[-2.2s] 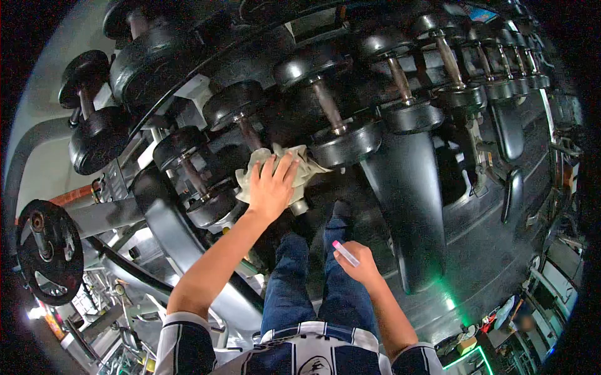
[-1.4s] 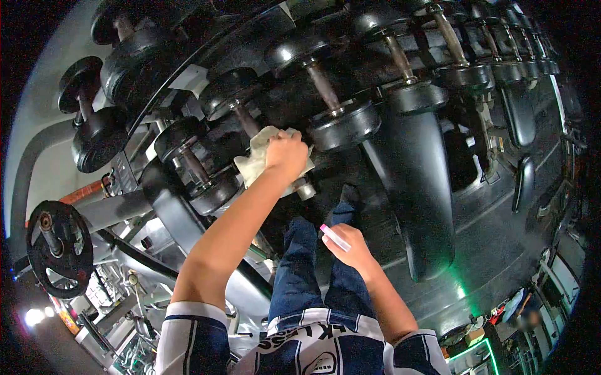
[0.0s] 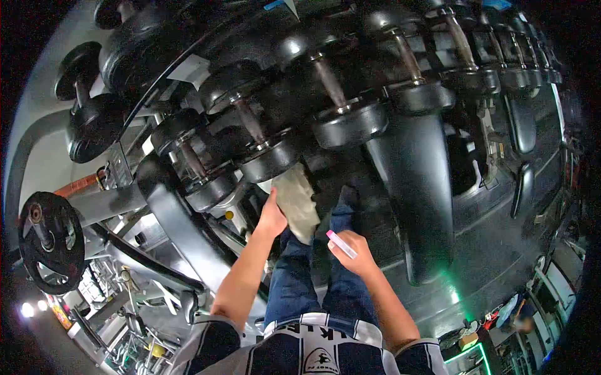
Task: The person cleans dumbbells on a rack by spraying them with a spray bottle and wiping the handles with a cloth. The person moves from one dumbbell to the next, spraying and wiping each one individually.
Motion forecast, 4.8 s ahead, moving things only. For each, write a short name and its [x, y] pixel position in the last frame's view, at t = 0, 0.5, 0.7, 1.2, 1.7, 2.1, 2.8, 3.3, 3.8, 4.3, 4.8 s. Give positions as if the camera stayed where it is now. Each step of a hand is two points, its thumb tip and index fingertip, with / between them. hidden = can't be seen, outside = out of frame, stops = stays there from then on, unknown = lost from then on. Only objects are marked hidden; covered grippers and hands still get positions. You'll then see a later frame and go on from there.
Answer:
beige cleaning cloth: [297, 200] [278, 190] [254, 198] [242, 150] [239, 156] [258, 136] [289, 123] [221, 218] [242, 241] [270, 209] [278, 187]
clear spray bottle with pink nozzle: [342, 247] [323, 252] [320, 251] [313, 252] [304, 250] [314, 247] [333, 244] [340, 243] [322, 251] [305, 250] [324, 249]
left hand: [275, 184]/[290, 179] [251, 181]/[263, 170] [245, 203]/[249, 193] [234, 161]/[245, 153] [248, 168]/[246, 158] [248, 140]/[247, 143] [280, 126]/[281, 124] [179, 218]/[192, 200] [227, 229]/[233, 230] [248, 203]/[264, 192] [249, 187]/[262, 173]
right hand: [330, 243]/[334, 240] [310, 251]/[316, 249] [307, 251]/[313, 249] [301, 250]/[307, 246] [294, 248]/[298, 247] [301, 243]/[307, 243] [321, 240]/[325, 239] [329, 239]/[332, 238] [336, 227]/[324, 231] [317, 225]/[308, 229] [325, 231]/[319, 228]

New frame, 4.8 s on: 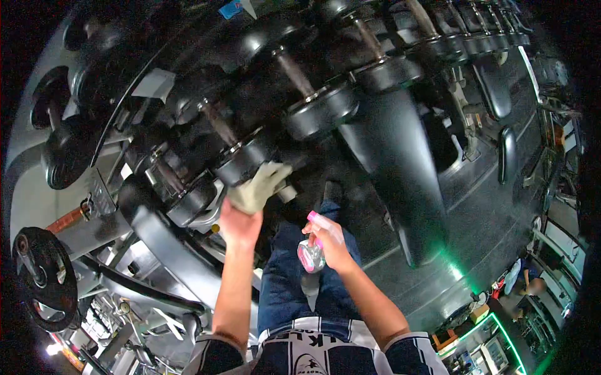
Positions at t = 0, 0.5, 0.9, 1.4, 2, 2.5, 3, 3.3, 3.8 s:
beige cleaning cloth: [257, 187] [229, 217] [250, 216] [326, 231] [334, 250] [256, 340] hidden hidden hidden
clear spray bottle with pink nozzle: [315, 244] [337, 232] [346, 234] [379, 218] [395, 224] [425, 251] [434, 288] [432, 286] [408, 284]
left hand: [228, 192]/[238, 176] [205, 230]/[233, 209] [237, 219]/[271, 200] [344, 213]/[350, 200] [303, 215]/[327, 192] [212, 335]/[260, 306] unknown
right hand: [312, 224]/[306, 223] [333, 210]/[327, 212] [335, 216]/[332, 218] [366, 201]/[363, 204] [382, 215]/[380, 216] [412, 247]/[401, 236] [415, 279]/[407, 273] [411, 278]/[401, 270] [378, 276]/[367, 264]

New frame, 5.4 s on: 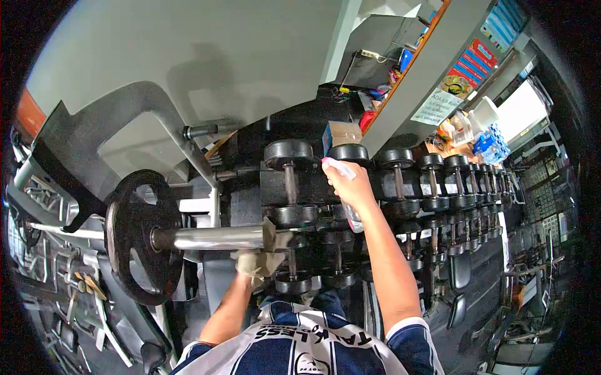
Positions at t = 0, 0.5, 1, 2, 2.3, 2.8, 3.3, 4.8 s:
beige cleaning cloth: [264, 256] [307, 239] [264, 155] [289, 167] [305, 161] [302, 157] [319, 215] [263, 241]
clear spray bottle with pink nozzle: [347, 192] [359, 191] [374, 225] [406, 259] [389, 245] [387, 255] [384, 260] [348, 256]
left hand: [274, 243]/[263, 226] [325, 222]/[323, 219] [283, 151]/[273, 143] [292, 141]/[283, 142] [303, 130]/[291, 134] [314, 146]/[309, 145] [303, 218]/[297, 206] [269, 246]/[259, 235]
right hand: [324, 162]/[330, 175] [346, 165]/[340, 170] [361, 212]/[355, 214] [402, 245]/[396, 249] [381, 237]/[379, 240] [377, 247]/[375, 250] [375, 253]/[373, 256] [335, 252]/[340, 253]

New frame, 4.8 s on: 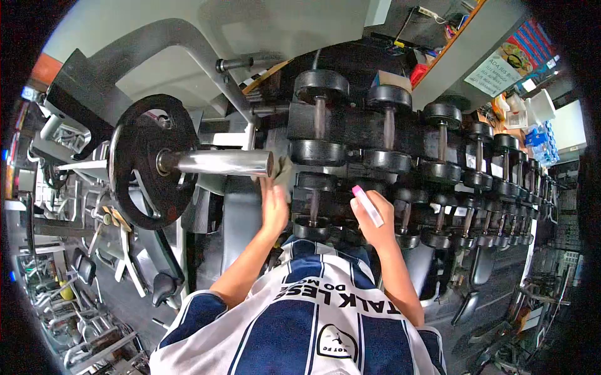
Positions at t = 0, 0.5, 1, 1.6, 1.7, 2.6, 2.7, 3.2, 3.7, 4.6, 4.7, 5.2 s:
beige cleaning cloth: [280, 175] [321, 141] [338, 153] [293, 180] [304, 193] [321, 238] [326, 225] [328, 219] [389, 206] [404, 218] [384, 207] [339, 206]
clear spray bottle with pink nozzle: [367, 208] [380, 224] [380, 217] [374, 233] [373, 235] [376, 270] [374, 270] [390, 253] [434, 233] [442, 224] [445, 220] [456, 161]
left hand: [284, 180]/[278, 168] [336, 154]/[342, 147] [355, 184]/[358, 182] [287, 174]/[288, 162] [286, 174]/[284, 163] [340, 249]/[354, 234] [344, 242]/[358, 206] [342, 215]/[361, 197] [398, 210]/[405, 178] [422, 220]/[429, 198] [396, 214]/[405, 199] [352, 213]/[372, 193]
right hand: [353, 200]/[359, 202] [369, 218]/[375, 223] [368, 213]/[374, 217] [363, 228]/[368, 231] [361, 229]/[365, 232] [367, 260]/[367, 265] [367, 260]/[367, 263] [382, 246]/[381, 247] [428, 226]/[427, 227] [440, 206]/[434, 209] [442, 200]/[438, 204] [449, 132]/[444, 132]

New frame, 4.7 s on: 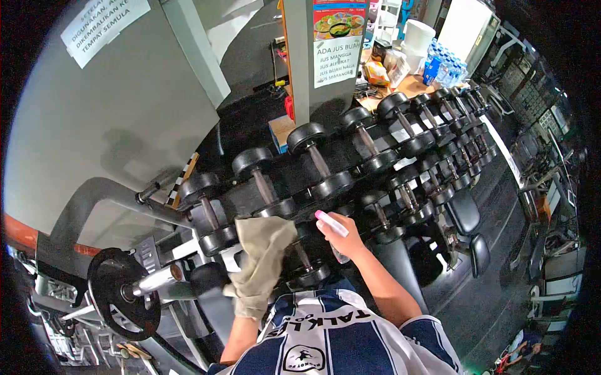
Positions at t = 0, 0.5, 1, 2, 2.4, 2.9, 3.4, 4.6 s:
beige cleaning cloth: [259, 262] [237, 276] [234, 283] [266, 170] [263, 175] [268, 182] [262, 172] [254, 167]
clear spray bottle with pink nozzle: [335, 234] [304, 184] [293, 180] [356, 244] [350, 247] [350, 248] [359, 257] [339, 282]
left hand: [275, 262]/[274, 246] [253, 275]/[255, 254] [241, 265]/[237, 247] [263, 149]/[255, 145] [261, 141]/[259, 148] [272, 153]/[265, 155] [267, 142]/[267, 147] [229, 158]/[233, 160]
right hand: [318, 222]/[321, 225] [275, 169]/[281, 168] [266, 165]/[275, 164] [345, 229]/[345, 234] [337, 233]/[340, 237] [338, 236]/[340, 241] [348, 245]/[350, 251] [326, 270]/[328, 273]

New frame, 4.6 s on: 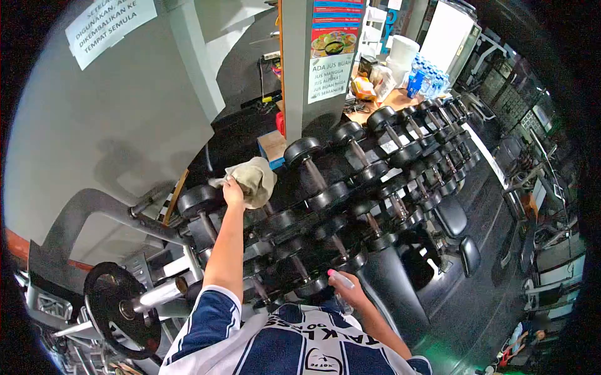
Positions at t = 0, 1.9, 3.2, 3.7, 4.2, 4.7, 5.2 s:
beige cleaning cloth: [252, 181] [250, 297] [251, 307] [271, 291] [283, 250] [275, 231] [299, 226]
clear spray bottle with pink nozzle: [342, 287] [325, 274] [307, 290] [327, 303] [346, 295] [349, 272] [351, 274]
left hand: [228, 171]/[230, 174] [257, 279]/[258, 263] [271, 312]/[274, 296] [283, 300]/[284, 289] [296, 261]/[299, 255] [294, 250]/[297, 234] [290, 213]/[284, 206]
right hand: [329, 276]/[330, 279] [314, 260]/[315, 266] [306, 268]/[302, 267] [327, 283]/[323, 282] [346, 275]/[343, 273] [344, 255]/[341, 256] [343, 258]/[340, 262]

